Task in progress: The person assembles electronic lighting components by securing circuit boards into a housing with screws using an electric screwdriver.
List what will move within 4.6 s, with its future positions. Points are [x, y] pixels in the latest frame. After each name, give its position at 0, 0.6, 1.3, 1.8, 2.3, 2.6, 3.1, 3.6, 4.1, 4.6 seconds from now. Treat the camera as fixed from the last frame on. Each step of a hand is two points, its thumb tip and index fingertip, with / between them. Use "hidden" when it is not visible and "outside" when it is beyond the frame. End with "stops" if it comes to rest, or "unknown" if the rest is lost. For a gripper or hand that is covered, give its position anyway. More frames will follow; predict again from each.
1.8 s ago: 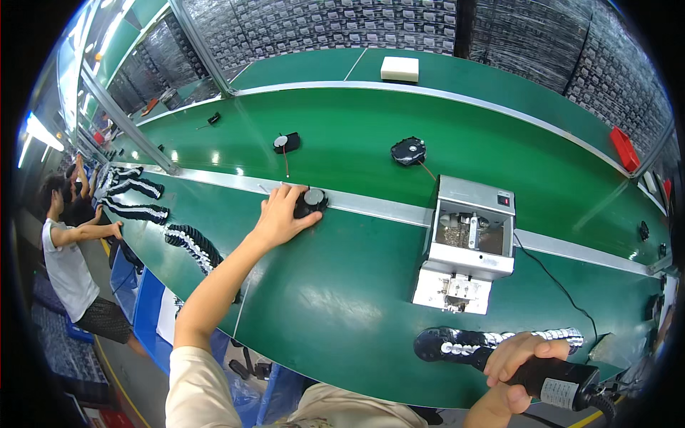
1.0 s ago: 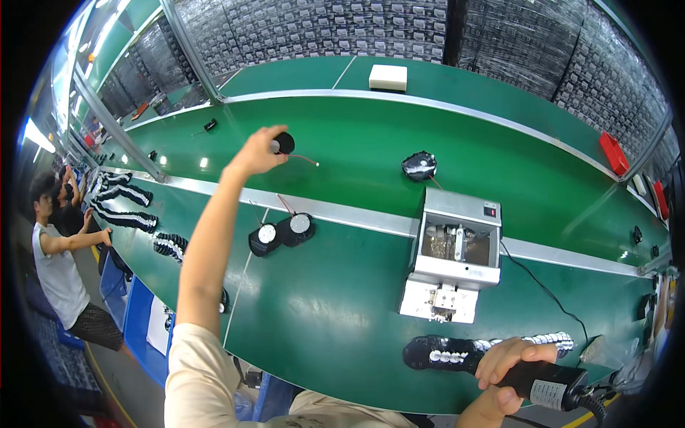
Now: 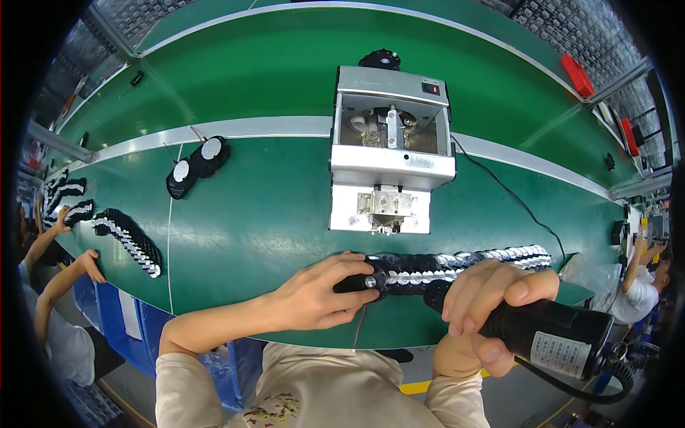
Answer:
black electric screwdriver: [538, 332] [541, 312] [510, 211] [474, 301] [458, 312] [501, 287] [498, 182] [473, 315] [441, 357] [552, 315]
black housing with red wire: [359, 280] [370, 273] [362, 276] [362, 276] [363, 276] [364, 275] [361, 273] [362, 274] [366, 277] [333, 289]
black circuit board with silver disc: [369, 280] [370, 276] [359, 278] [358, 277] [361, 278] [363, 278] [362, 276] [363, 278] [368, 280] [345, 294]
left hand: [354, 307]/[373, 296] [371, 302]/[378, 292] [360, 299]/[372, 292] [359, 300]/[374, 293] [360, 301]/[373, 294] [361, 299]/[373, 292] [355, 297]/[372, 291] [356, 298]/[372, 292] [358, 309]/[372, 296] [319, 304]/[349, 290]
right hand: [467, 356]/[515, 292] [480, 343]/[533, 262] [426, 205]/[469, 143] [419, 305]/[467, 264] [383, 303]/[419, 273] [452, 295]/[506, 219] [432, 191]/[462, 130] [417, 324]/[464, 281] [377, 335]/[409, 314] [524, 334]/[587, 264]

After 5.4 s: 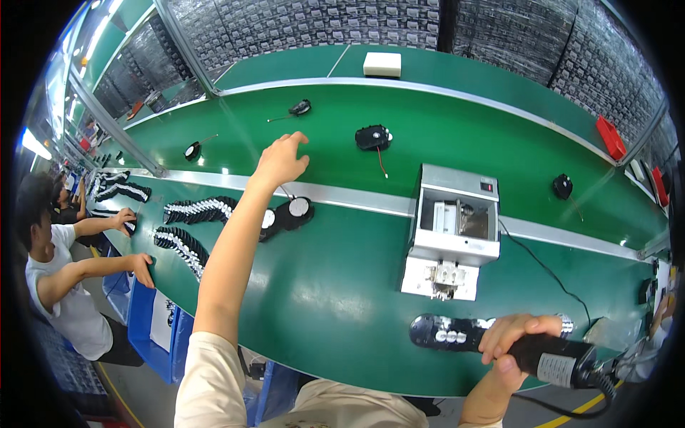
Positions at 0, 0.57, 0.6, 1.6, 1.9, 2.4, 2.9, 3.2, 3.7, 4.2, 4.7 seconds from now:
black electric screwdriver: [546, 358] hidden hidden [548, 348] [545, 349] [541, 348] [545, 337] [546, 290] [523, 271] [494, 331] [491, 340]
black housing with red wire: [300, 107] [314, 106] [314, 105] [398, 331] [413, 330] [419, 328] [422, 330] [411, 327] stops
black circuit board with silver disc: [426, 331] [426, 331] [426, 331] [426, 331] [422, 332] [424, 331] [424, 332] [414, 331] stops
left hand: [300, 160]/[300, 140] [302, 121]/[316, 95] [302, 120]/[318, 98] [381, 351]/[406, 330] [401, 351]/[418, 343] [401, 354]/[426, 346] [412, 352]/[423, 347] [409, 350]/[414, 346] [405, 350]/[414, 345] stops
right hand: [497, 361]/[533, 322] [514, 359]/[549, 318] [513, 361]/[550, 319] [502, 358]/[533, 315] [500, 358]/[528, 317] [497, 356]/[526, 317] [504, 344]/[539, 295] [510, 286]/[542, 233] [476, 276]/[503, 239] [452, 330]/[488, 306] [450, 342]/[484, 314]

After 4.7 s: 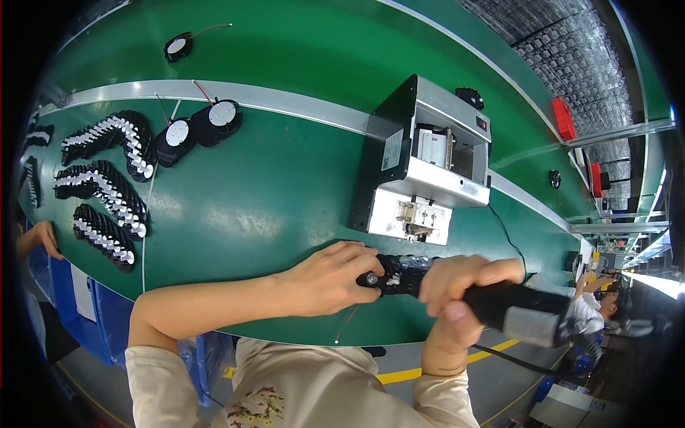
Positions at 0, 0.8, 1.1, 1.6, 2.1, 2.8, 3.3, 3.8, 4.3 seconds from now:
black electric screwdriver: [505, 307] [516, 320] [496, 333] [487, 342] [549, 325] [536, 328] [537, 331] [538, 329] [543, 324]
black housing with red wire: [371, 274] [371, 274] [371, 274] [373, 276] [331, 260] [474, 103] stops
black housing with red wire: [179, 46] [179, 46] [179, 46] [179, 46] [179, 46] [252, 33] [297, 281] [389, 289] [393, 280]
black circuit board with silver disc: [371, 277] [372, 278] [371, 277] [374, 278] [340, 260] [431, 71] stops
left hand: [357, 299]/[371, 295] [359, 298]/[374, 294] [365, 299]/[371, 294] [353, 303]/[371, 294] [296, 254]/[328, 239] [249, 49]/[253, 29] [276, 267]/[314, 222] [367, 304]/[377, 293] [365, 301]/[381, 292]
right hand: [453, 307]/[494, 275] [474, 321]/[512, 288] [438, 327]/[480, 305] [425, 333]/[467, 309] [519, 327]/[564, 290] [490, 330]/[528, 296] [486, 331]/[524, 300] [483, 330]/[525, 297] [491, 326]/[537, 290]

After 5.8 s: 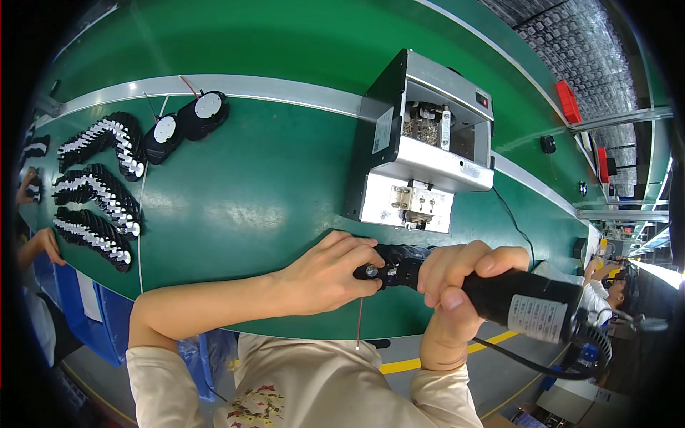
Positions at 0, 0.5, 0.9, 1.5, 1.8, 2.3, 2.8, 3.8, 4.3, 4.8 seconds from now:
black electric screwdriver: [508, 297] [511, 304] [561, 233] [512, 320] [488, 353] [491, 342] [542, 337] [536, 323] [536, 323] [552, 318]
black housing with red wire: [203, 114] [203, 114] [203, 114] [203, 114] [203, 114] [203, 114] [230, 154] [296, 238] [365, 266] [375, 263]
black housing with red wire: [369, 265] [369, 265] [371, 265] [369, 265] [372, 267] [368, 261] [308, 88] [425, 44] stops
black circuit board with silver disc: [370, 270] [371, 269] [372, 268] [370, 268] [373, 270] [368, 263] [313, 89] [427, 45] stops
left hand: [360, 292]/[375, 286] [359, 291]/[374, 286] [359, 289]/[375, 285] [358, 290]/[373, 286] [365, 294]/[374, 289] [352, 294]/[371, 284] [252, 153]/[261, 106] [291, 264]/[289, 246] [363, 292]/[378, 285] [365, 292]/[387, 285]
right hand: [443, 289]/[488, 262] [447, 299]/[498, 263] [517, 219]/[559, 166] [462, 315]/[505, 284] [423, 334]/[470, 314] [430, 338]/[482, 309] [493, 337]/[544, 301] [478, 326]/[524, 290] [478, 326]/[520, 291] [494, 320]/[540, 283]

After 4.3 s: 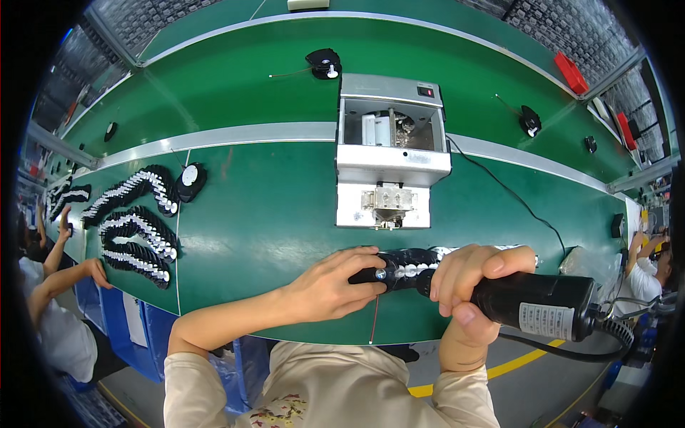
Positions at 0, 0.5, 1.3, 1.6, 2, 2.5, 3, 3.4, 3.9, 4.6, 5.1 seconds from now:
black electric screwdriver: [522, 302] [538, 292] [490, 156] [493, 231] [472, 265] [454, 287] [499, 190] [484, 235] [460, 308] [466, 323] [536, 314]
black housing with red wire: [366, 272] [375, 268] [363, 270] [363, 272] [362, 273] [364, 272] [366, 271] [365, 272] [366, 273] [365, 271] [280, 142]
black circuit board with silver disc: [378, 273] [380, 270] [362, 272] [362, 273] [361, 275] [362, 274] [365, 274] [365, 275] [367, 276] [365, 272] [284, 143]
left hand: [369, 298]/[381, 289] [372, 298]/[390, 288] [364, 300]/[375, 291] [366, 299]/[375, 292] [362, 300]/[376, 292] [363, 298]/[376, 292] [362, 296]/[377, 290] [362, 296]/[376, 291] [368, 296]/[372, 292] [360, 302]/[371, 288] [264, 179]/[260, 137]
right hand: [452, 311]/[490, 266] [466, 302]/[511, 252] [423, 169]/[450, 110] [425, 235]/[467, 183] [408, 268]/[451, 232] [382, 282]/[411, 250] [450, 186]/[483, 112] [428, 239]/[465, 181] [404, 305]/[445, 268] [404, 330]/[456, 281] [480, 313]/[543, 263]

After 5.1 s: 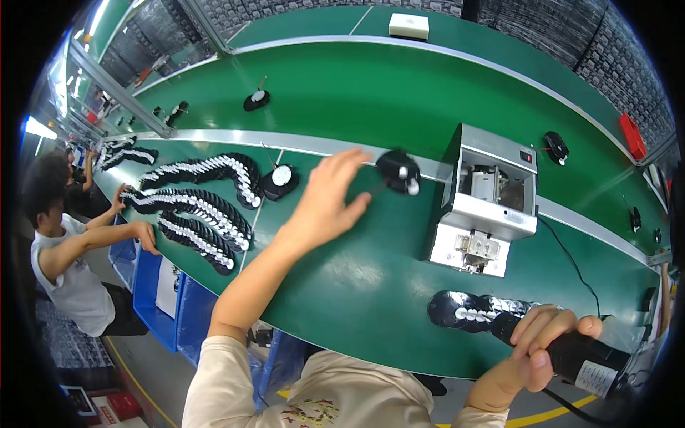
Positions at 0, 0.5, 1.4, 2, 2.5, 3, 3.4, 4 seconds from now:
black electric screwdriver: [575, 360] [567, 350] [569, 341] [575, 342] [572, 343] [593, 286] [577, 236] [542, 315]
black housing with red wire: [398, 171] [499, 132] [499, 132] [499, 132] [499, 132] [499, 132] [499, 132] hidden
black housing with red wire: [257, 100] [268, 102] [367, 251] [429, 304] [445, 304] [445, 304] [433, 299] [427, 296]
black circuit board with silver disc: [401, 172] [499, 132] [499, 132] [499, 132] [499, 132] [499, 132] [499, 132] hidden
black circuit board with silver disc: [444, 308] [444, 308] [444, 308] [441, 305] [446, 307] [444, 307] [433, 304] [430, 304]
left hand: [360, 196]/[367, 157] [272, 112]/[274, 84] [372, 261]/[368, 219] [416, 325]/[430, 317] [421, 330]/[443, 323] [430, 328]/[440, 323] [416, 329]/[429, 322] [418, 328]/[433, 323]
right hand: [534, 353]/[589, 319] [516, 343]/[560, 313] [515, 343]/[553, 305] [519, 340]/[564, 306] [521, 340]/[567, 300] [555, 272]/[600, 214] [520, 232]/[551, 190] [488, 309]/[532, 287]

